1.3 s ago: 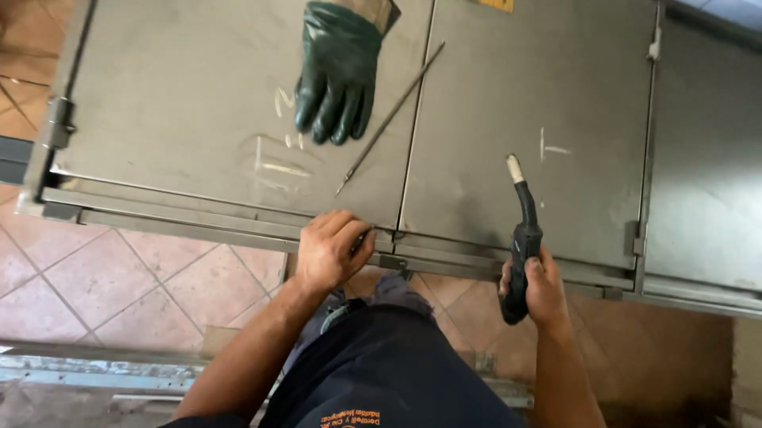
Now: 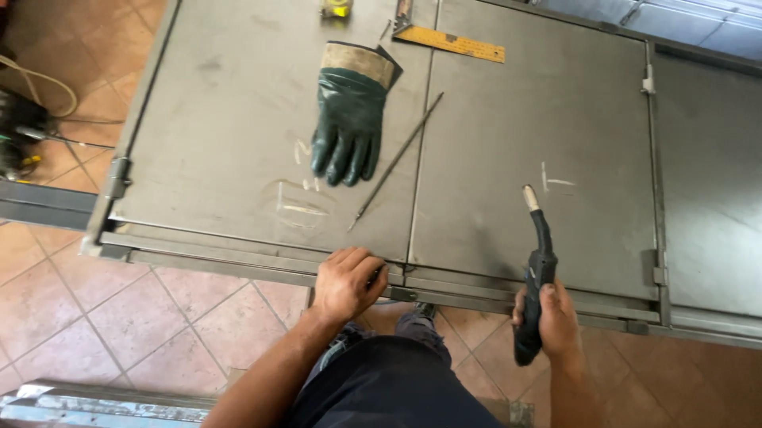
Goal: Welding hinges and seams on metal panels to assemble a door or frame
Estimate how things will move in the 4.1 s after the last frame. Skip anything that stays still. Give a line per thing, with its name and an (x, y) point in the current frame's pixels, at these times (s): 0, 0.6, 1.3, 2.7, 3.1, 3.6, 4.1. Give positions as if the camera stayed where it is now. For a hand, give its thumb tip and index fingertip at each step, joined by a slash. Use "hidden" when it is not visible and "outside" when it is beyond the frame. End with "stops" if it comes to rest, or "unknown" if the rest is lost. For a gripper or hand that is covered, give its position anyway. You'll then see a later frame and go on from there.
black MIG welding torch: (542, 266) (547, 261) (376, 294) (257, 234) (254, 232) (244, 229) (245, 229)
left hand: (385, 264)/(379, 271) (388, 269)/(376, 278) (305, 289)/(306, 291) (186, 269)/(186, 262) (187, 268)/(184, 260) (183, 268)/(178, 263) (177, 266)/(173, 262)
right hand: (546, 284)/(527, 275) (550, 281)/(532, 272) (377, 314)/(373, 306) (246, 244)/(264, 234) (245, 242)/(259, 234) (231, 237)/(252, 231) (232, 239)/(254, 232)

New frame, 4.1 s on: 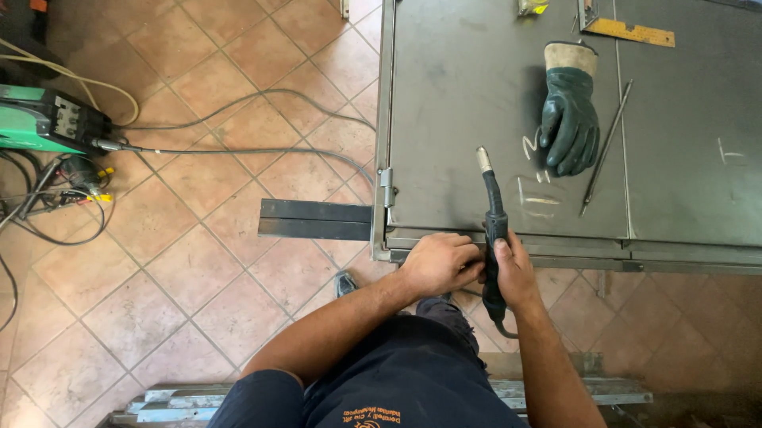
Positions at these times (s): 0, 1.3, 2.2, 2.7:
black MIG welding torch: (495, 227) (693, 326) outside outside
left hand: (482, 267)/(470, 264) (668, 308)/(667, 274) (735, 254)/(725, 235) outside
right hand: (497, 238)/(492, 228) (698, 352)/(683, 328) outside/(746, 289) outside

